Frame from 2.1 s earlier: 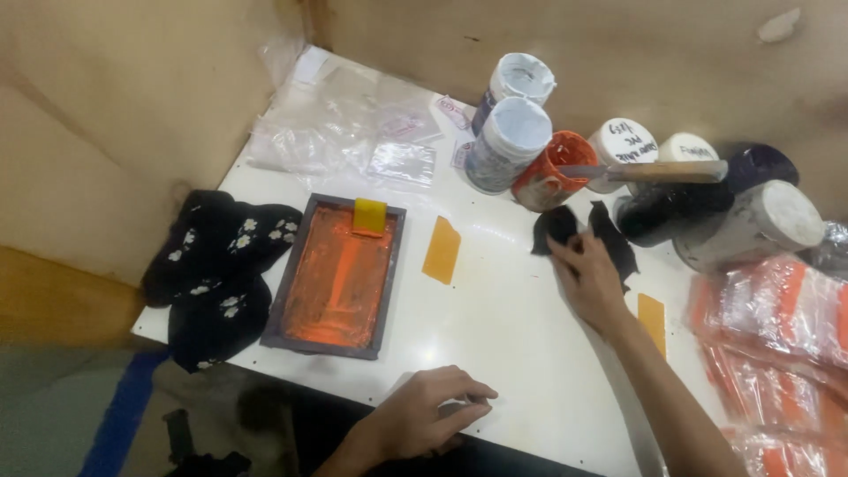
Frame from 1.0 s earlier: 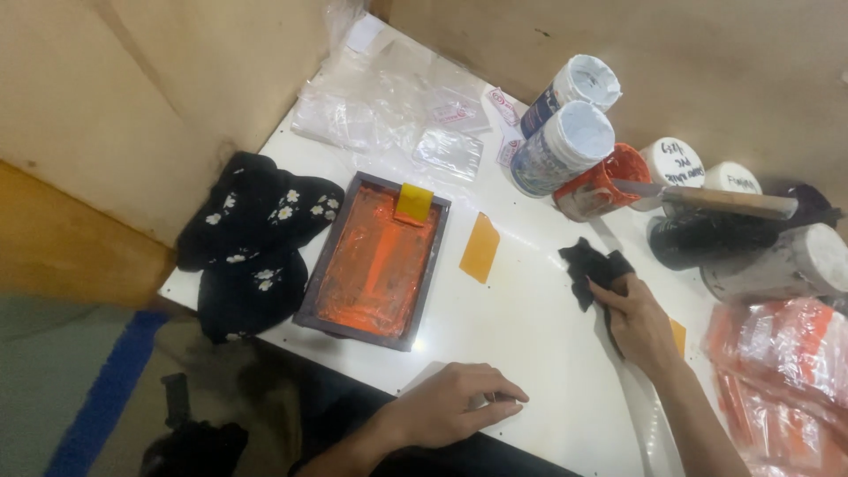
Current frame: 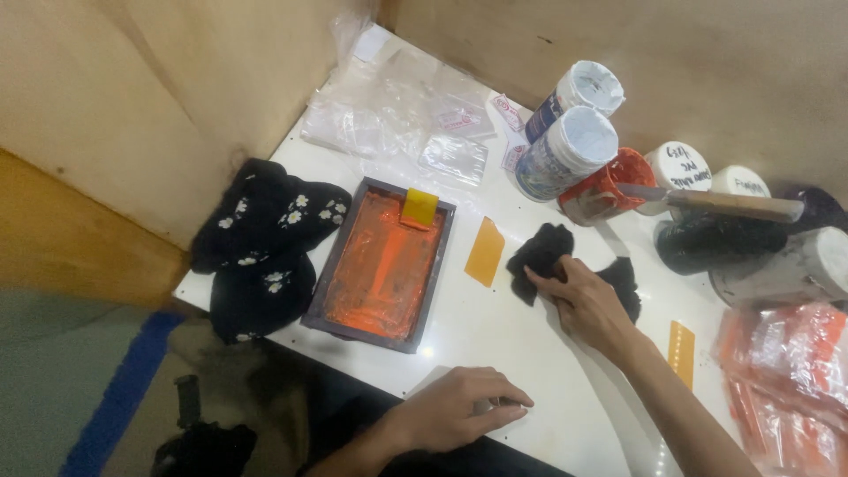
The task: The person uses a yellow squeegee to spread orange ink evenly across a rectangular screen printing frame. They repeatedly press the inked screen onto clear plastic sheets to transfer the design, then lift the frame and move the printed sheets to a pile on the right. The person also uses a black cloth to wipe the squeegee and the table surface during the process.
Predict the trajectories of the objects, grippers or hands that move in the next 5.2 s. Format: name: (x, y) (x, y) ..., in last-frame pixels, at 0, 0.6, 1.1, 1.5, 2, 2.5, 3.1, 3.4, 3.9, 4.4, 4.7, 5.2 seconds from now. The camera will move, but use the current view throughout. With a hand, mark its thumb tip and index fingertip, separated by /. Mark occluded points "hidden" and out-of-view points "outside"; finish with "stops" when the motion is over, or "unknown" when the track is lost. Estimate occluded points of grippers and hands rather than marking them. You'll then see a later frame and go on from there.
black cloth: (567, 269) (513, 283) (516, 263) (604, 261) (647, 258) stops
clear plastic sheet: hidden hidden hidden hidden hidden (455, 162) (452, 160) (462, 147) (555, 116) (568, 273) (570, 253) (627, 321)
crumpled clear plastic bag: (379, 109) (379, 109) (379, 109) (379, 109) (379, 109) (379, 109) (379, 109) (379, 109) (379, 109) (379, 109) (436, 96) (454, 9)
left hand: (520, 413)/(530, 410) (517, 432)/(529, 418) (518, 438)/(527, 422) (508, 435)/(523, 420) (499, 436)/(525, 418) (497, 435)/(520, 418) (498, 430)/(524, 415) (500, 430)/(524, 413) (514, 424)/(526, 414) (456, 200)/(480, 205) (446, 99)/(439, 97) (505, 117)/(469, 74)
right hand: (567, 291)/(533, 273) (506, 313)/(472, 301) (516, 285)/(484, 270) (611, 290)/(592, 268) (474, 211)/(471, 186) (473, 190)/(477, 189) (450, 178)/(454, 158) (463, 169)/(461, 168) (543, 117)/(529, 121) (610, 272)/(598, 283) (629, 279)/(616, 291) (660, 342)/(656, 330)

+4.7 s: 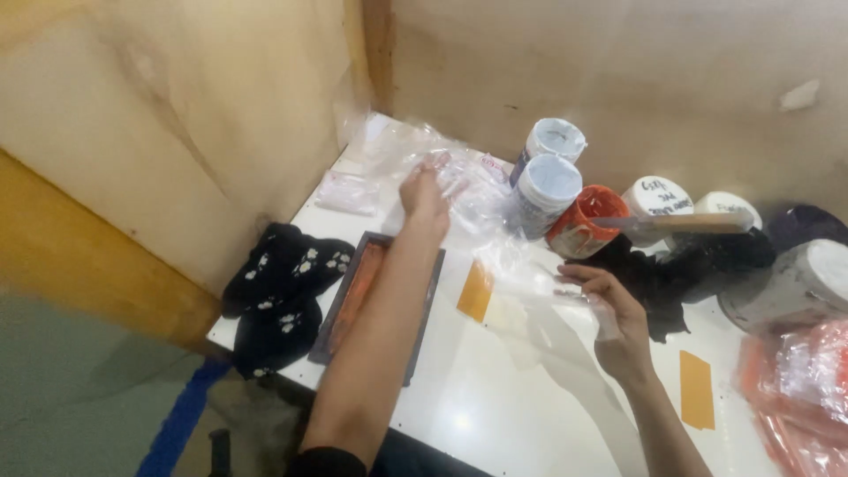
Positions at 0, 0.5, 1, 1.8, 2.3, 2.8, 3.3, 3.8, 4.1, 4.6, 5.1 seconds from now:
black cloth: (647, 285) (647, 285) (647, 285) (623, 257) (629, 271) stops
clear plastic sheet: (537, 276) (611, 349) (591, 340) (553, 353) (569, 365) (571, 372) (569, 373) (595, 331) (560, 360) (557, 362) (548, 360)
crumpled clear plastic bag: (417, 159) (391, 97) (380, 116) stops
left hand: (430, 160)/(427, 160) (453, 166)/(422, 138) (592, 335)/(587, 297) (542, 380)/(535, 337) (552, 372)/(538, 321) (548, 362)/(526, 309) (486, 335)/(507, 298) (515, 294)/(535, 274) (488, 339)/(503, 339) (473, 354)/(501, 342) (437, 329)/(447, 312)
right hand: (592, 295)/(583, 307) (657, 365)/(651, 352) (621, 407)/(619, 374) (630, 295)/(629, 273) (637, 412)/(642, 382) (645, 417)/(652, 384) (663, 374)/(663, 342) (708, 370)/(724, 360) (663, 421)/(662, 389) (636, 404)/(628, 378) (647, 405)/(642, 372)

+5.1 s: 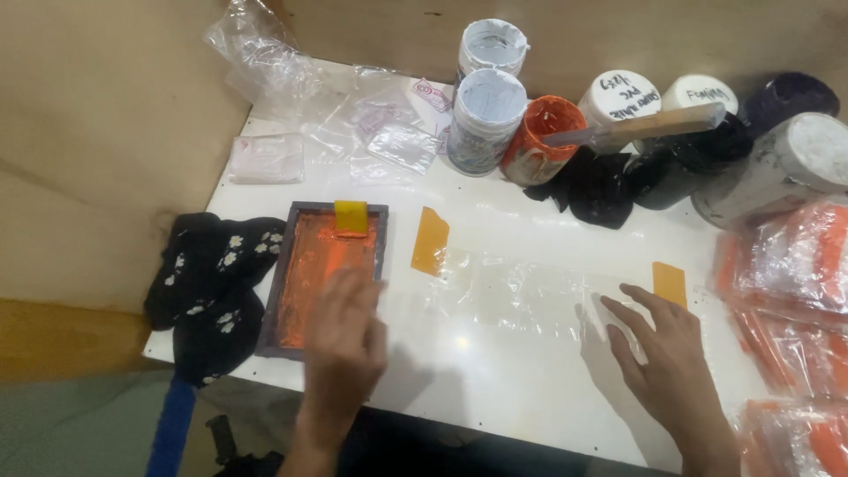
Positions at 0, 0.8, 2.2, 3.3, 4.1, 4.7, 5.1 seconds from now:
screen printing frame with orange ink: (325, 280) (339, 276) (442, 279) (432, 272) stops
yellow squeegee: (350, 219) (350, 219) (350, 219) (400, 300) (370, 317) (358, 310) (373, 235)
clear plastic sheet: (517, 294) (555, 299) stops
left hand: (366, 307)/(375, 286) (291, 318)/(283, 310) (448, 350)/(377, 267) (448, 356)/(384, 269) stops
right hand: (609, 335)/(602, 302) (386, 339)/(397, 313) (486, 256)/(489, 223) (459, 345)/(438, 299) (442, 334)/(428, 315) (440, 336)/(425, 315) (448, 254)/(438, 239)

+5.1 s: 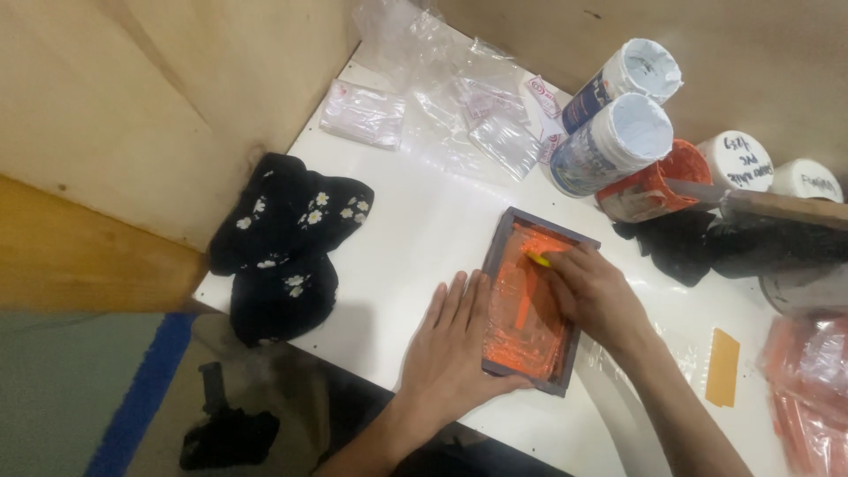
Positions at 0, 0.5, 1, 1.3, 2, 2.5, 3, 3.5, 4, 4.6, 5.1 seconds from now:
screen printing frame with orange ink: (534, 301) (535, 299) (541, 303) (545, 302) (490, 277) (606, 329) (606, 326) (613, 328) (612, 330) (598, 321) (594, 323)
yellow squeegee: (538, 258) (567, 271) (620, 239) (620, 239) (620, 239) (620, 239) (620, 239) (620, 239) (689, 296) (597, 312) (635, 296)
clear plastic sheet: (662, 355) (662, 355) (662, 355) (662, 355) (617, 333) (663, 356) (643, 346) stops
left hand: (536, 387)/(483, 280) (535, 385)/(486, 278) (533, 364)/(487, 276) (497, 312)/(490, 275) (444, 299)/(435, 268) (556, 339)/(553, 307) (558, 334)/(555, 305) (583, 350)/(557, 297) (603, 407)/(576, 303) (596, 404)/(564, 298) (593, 407)/(560, 296)
right hand: (547, 278)/(540, 259) (571, 292)/(556, 269) (631, 282)/(637, 254) (646, 303)/(623, 292) (661, 311)/(639, 295) (717, 341)/(704, 324) (705, 334)/(693, 321) (678, 311)/(674, 282) (633, 290)/(639, 286) (585, 369)/(580, 307) (618, 326)/(614, 296)

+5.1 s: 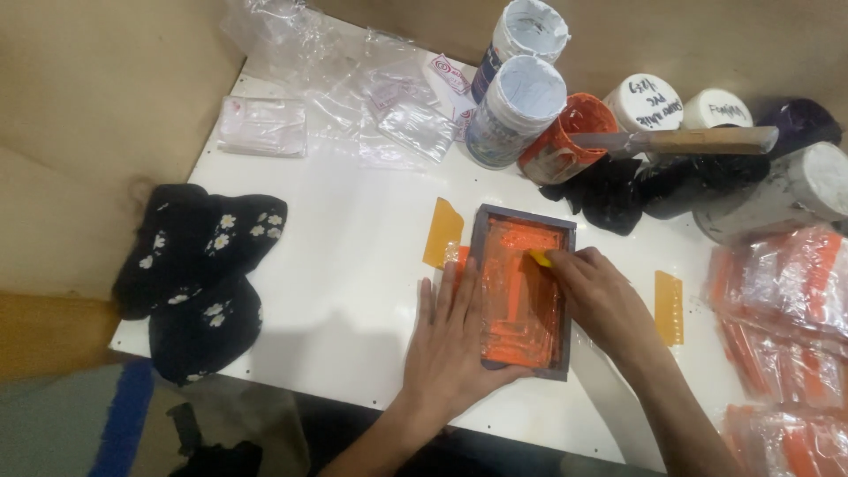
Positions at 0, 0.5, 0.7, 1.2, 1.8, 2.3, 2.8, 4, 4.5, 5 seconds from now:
screen printing frame with orange ink: (519, 291) (518, 288) (518, 291) (517, 290) (517, 289) (519, 293) (525, 294) (582, 329) (617, 339) (550, 314)
yellow squeegee: (541, 258) (507, 349) (517, 304) (511, 340) (505, 328) (543, 229) (590, 239) stops
clear plastic sheet: (576, 307) (576, 307) (576, 307) (576, 307) (576, 307) (576, 307) (576, 307) (495, 279) (537, 292) (480, 288)
left hand: (536, 373)/(479, 271) (531, 376)/(477, 275) (534, 379)/(475, 273) (530, 378)/(478, 274) (529, 374)/(481, 275) (535, 377)/(479, 273) (501, 318)/(459, 300) (536, 351)/(517, 339) (501, 349)/(488, 312) (497, 354)/(473, 344)
right hand: (551, 289)/(542, 261) (532, 370)/(506, 338) (540, 323)/(526, 303) (535, 351)/(508, 329) (529, 372)/(510, 319) (558, 239)/(547, 205) (607, 267)/(594, 244) (617, 370)/(631, 338) (659, 385)/(674, 360) (600, 347)/(607, 322)

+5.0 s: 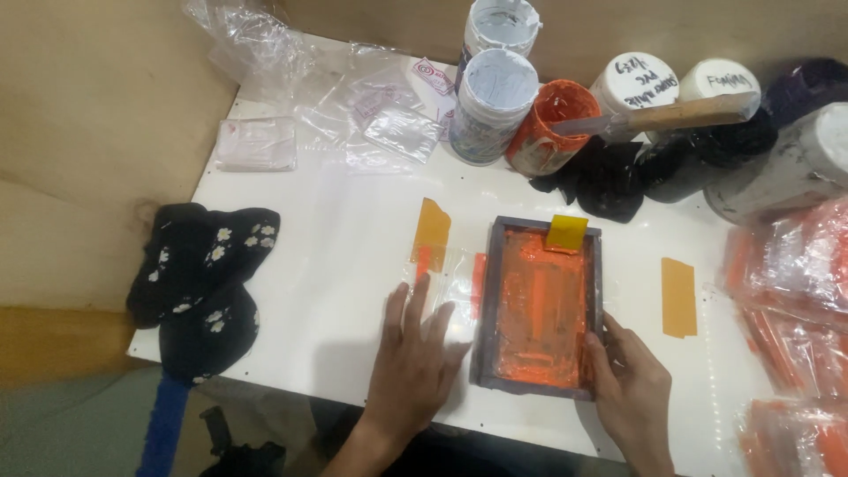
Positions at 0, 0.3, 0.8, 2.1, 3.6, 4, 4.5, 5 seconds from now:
screen printing frame with orange ink: (541, 307) (534, 297) (530, 295) (524, 293) stops
yellow squeegee: (566, 235) (566, 235) (566, 235) (517, 262) (520, 264) (532, 309) (509, 350) (505, 321)
left hand: (471, 349)/(452, 340) (516, 382)/(478, 310) (508, 378)/(475, 312) (548, 376)/(485, 281) stops
right hand: (592, 339)/(601, 313) (584, 328)/(593, 306) (575, 328)/(583, 305) (543, 291)/(531, 270) (544, 293)/(535, 269) (556, 326)/(548, 306) (542, 373)/(525, 350) (538, 342)/(525, 324)

